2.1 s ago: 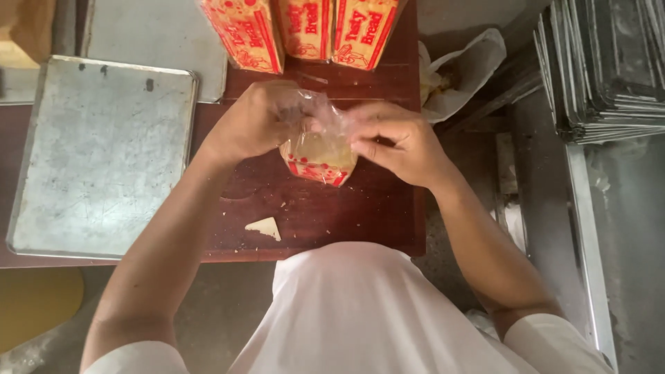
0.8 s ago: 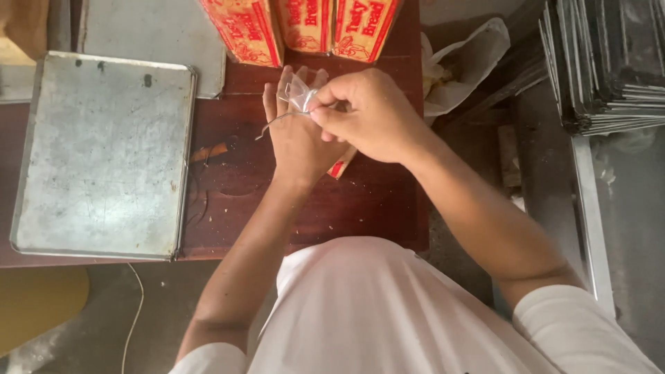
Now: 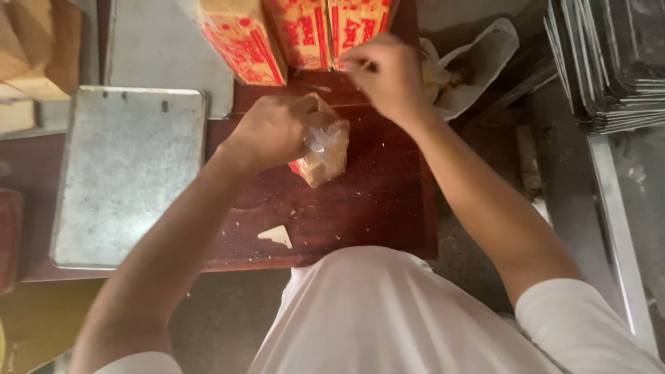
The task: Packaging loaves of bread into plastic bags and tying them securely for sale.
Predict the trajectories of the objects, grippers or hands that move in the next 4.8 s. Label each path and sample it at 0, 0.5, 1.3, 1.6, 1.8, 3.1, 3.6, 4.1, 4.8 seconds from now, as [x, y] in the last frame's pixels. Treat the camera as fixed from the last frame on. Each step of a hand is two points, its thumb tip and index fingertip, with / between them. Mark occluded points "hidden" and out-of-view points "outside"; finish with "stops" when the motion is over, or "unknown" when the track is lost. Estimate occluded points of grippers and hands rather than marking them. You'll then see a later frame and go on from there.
bagged loaf of bread: [322, 149] [320, 163] [321, 146] [323, 144] [331, 138] [333, 139] [331, 134] [330, 141] [331, 142]
left hand: [313, 133]/[329, 115] [316, 140]/[321, 137] [305, 124]/[310, 102] [326, 108]/[325, 87] [320, 103]/[323, 84] [312, 106]/[312, 88] [320, 109]/[311, 100] [319, 104]/[309, 101] [332, 107]/[321, 82]
right hand: [348, 59]/[349, 53] [305, 117]/[306, 116] [322, 125]/[327, 116] [328, 133]/[335, 127] [319, 150]/[337, 141] [329, 105]/[333, 97] [335, 107]/[335, 100] [327, 128]/[335, 120] [340, 119]/[341, 95]

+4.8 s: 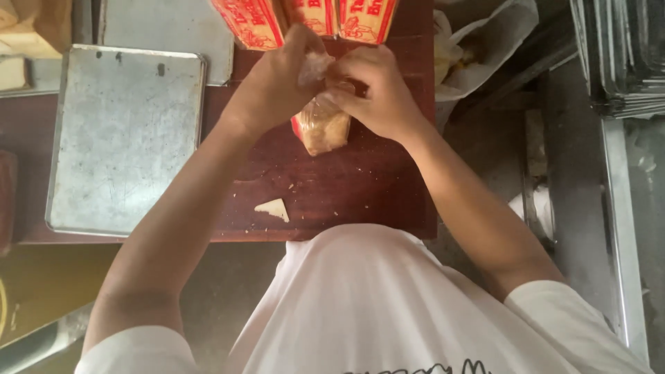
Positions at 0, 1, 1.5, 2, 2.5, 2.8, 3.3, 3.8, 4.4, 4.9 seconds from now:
bagged loaf of bread: [322, 119] [343, 115] [328, 111] [305, 131] [297, 117] [296, 113] [296, 113] [300, 106] [302, 117] [287, 118]
left hand: [323, 82]/[311, 54] [322, 103]/[300, 49] [300, 96]/[306, 80] [293, 116]/[303, 109] [296, 110]/[271, 56] [299, 110]/[253, 65] [282, 98]/[284, 84] [286, 111]/[282, 102] [305, 127]/[278, 90] [287, 105]/[269, 93]
right hand: [331, 95]/[332, 69] [335, 97]/[342, 91] [330, 117]/[333, 103] [309, 110]/[317, 97] [317, 126]/[302, 102] [314, 115]/[312, 107] [310, 117]/[310, 102] [305, 102]/[309, 88] [312, 102]/[315, 88] [299, 113]/[303, 107]

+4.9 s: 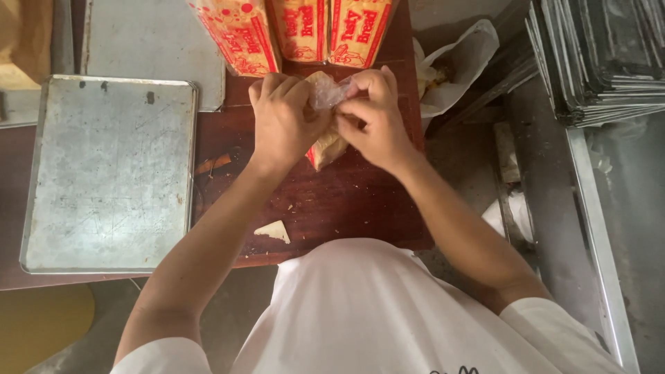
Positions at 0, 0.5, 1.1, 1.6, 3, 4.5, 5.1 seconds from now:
bagged loaf of bread: [326, 125] [316, 124] [314, 117] [320, 121] [0, 258] [117, 140] [154, 141]
metal baking tray: [110, 175] [110, 175] [110, 175] [110, 175] [110, 175] [220, 153] [228, 145]
left hand: [326, 113]/[313, 100] [309, 103]/[301, 102] [305, 87]/[318, 78] [309, 98]/[312, 85] outside [112, 217]/[114, 213] [116, 228]/[115, 221]
right hand: [337, 121]/[342, 115] [328, 148]/[316, 116] [383, 157]/[376, 146] [384, 156]/[377, 147] outside [261, 112]/[267, 114] [274, 128]/[276, 124]

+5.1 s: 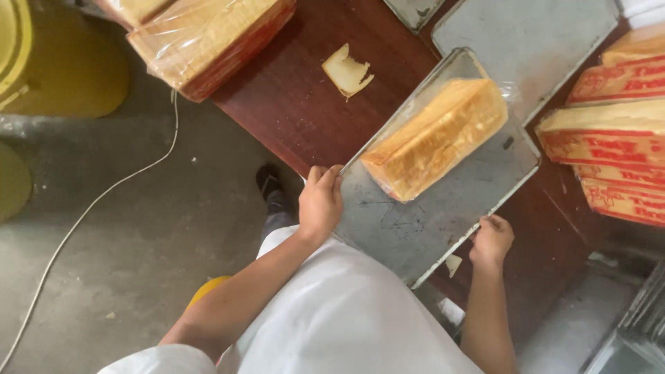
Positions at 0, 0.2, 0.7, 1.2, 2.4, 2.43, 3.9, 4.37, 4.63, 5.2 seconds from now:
bagged loaf of bread: [434, 138] [420, 138] [402, 107] [380, 114] [445, 99] stops
metal baking tray: [434, 177] [425, 177] [424, 158] [394, 166] stops
bagged loaf of bread: [213, 36] [213, 36] [213, 36] [213, 36] [260, 74] [262, 74] [430, 135] stops
bagged loaf of bread: [135, 8] [135, 8] [135, 8] [135, 8] [135, 8] [135, 8] [248, 20] [384, 160] [425, 177] [422, 169]
left hand: [338, 177]/[340, 167] [334, 181]/[337, 170] [341, 164]/[338, 143] [372, 172]/[348, 119] [227, 113]/[191, 98] [228, 115]/[192, 99] [230, 72]/outside [351, 209]/[374, 93] [383, 173]/[416, 119] [446, 80]/[445, 50]
right hand: [484, 216]/[486, 212] [479, 221]/[482, 217] [483, 191]/[478, 187] [428, 139]/[436, 75] [297, 46]/[314, 13] [301, 50]/[314, 23] [342, 131]/[335, 120] [403, 180]/[366, 175] [436, 229]/[438, 217] [477, 216]/[484, 209]

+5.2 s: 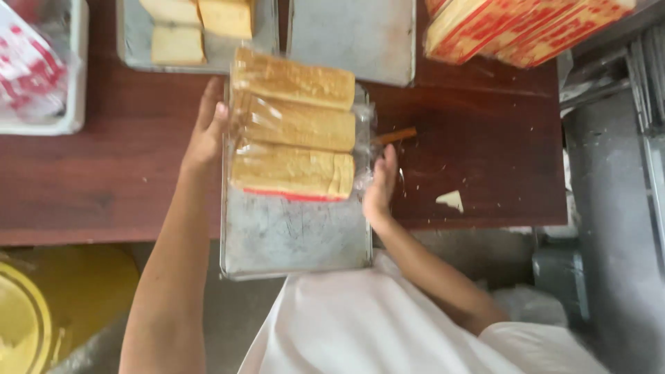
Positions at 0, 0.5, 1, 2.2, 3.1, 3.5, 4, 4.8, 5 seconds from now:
bagged loaf of bread: [294, 80] [270, 85] [316, 76] stops
bagged loaf of bread: [294, 125] [273, 125] [319, 117] stops
bagged loaf of bread: [293, 173] [271, 171] [324, 164] stops
bagged loaf of bread: [478, 26] [478, 26] [478, 26] [581, 91] [574, 132] [574, 132] [574, 132] [561, 141] [560, 137]
thin twist tie: hidden hidden hidden hidden [470, 169] [594, 217] [595, 228] [582, 182] [571, 180]
left hand: [227, 107]/[216, 81] [216, 98]/[213, 79] [170, 128]/[135, 96] [627, 69]/[625, 40] [457, 170]/[459, 169] [575, 223]/[569, 218] [579, 235]/[570, 234] [565, 184]/[594, 111] [565, 176]/[587, 107]
right hand: [381, 161]/[388, 147] [330, 123]/[330, 105] [534, 64]/[537, 55] outside outside [614, 218]/[615, 208] [613, 229]/[612, 221] [585, 183]/[586, 178] [580, 179]/[582, 173]

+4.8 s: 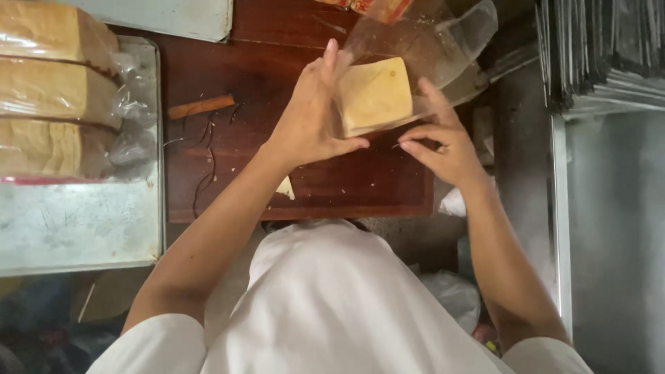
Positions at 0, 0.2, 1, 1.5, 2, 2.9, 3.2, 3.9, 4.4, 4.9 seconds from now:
bagged loaf of bread: [374, 96] [376, 91] [360, 94] [345, 90] [353, 108] [334, 116] [333, 102] [352, 114] [355, 110] [331, 141]
thin twist tie: [399, 145] [390, 144] [394, 156] [364, 128] [329, 96] [297, 119] [315, 94] [329, 85] [428, 12] hidden
left hand: [363, 147]/[329, 44] [367, 138]/[330, 41] [366, 95]/[355, 51] [337, 155]/[290, 47] [361, 126]/[363, 70] [369, 68]/[376, 37] [343, 142]/[317, 43] [378, 99]/[353, 55] [362, 91]/[368, 62] [358, 123]/[369, 59]
right hand: [403, 147]/[403, 141] [402, 143]/[403, 135] [411, 141]/[411, 132] [383, 82]/[383, 72] [363, 95]/[356, 89] [344, 106]/[347, 97] [347, 93]/[346, 86] [359, 68]/[354, 67] [433, 29]/[428, 30] [219, 111]/[219, 109]

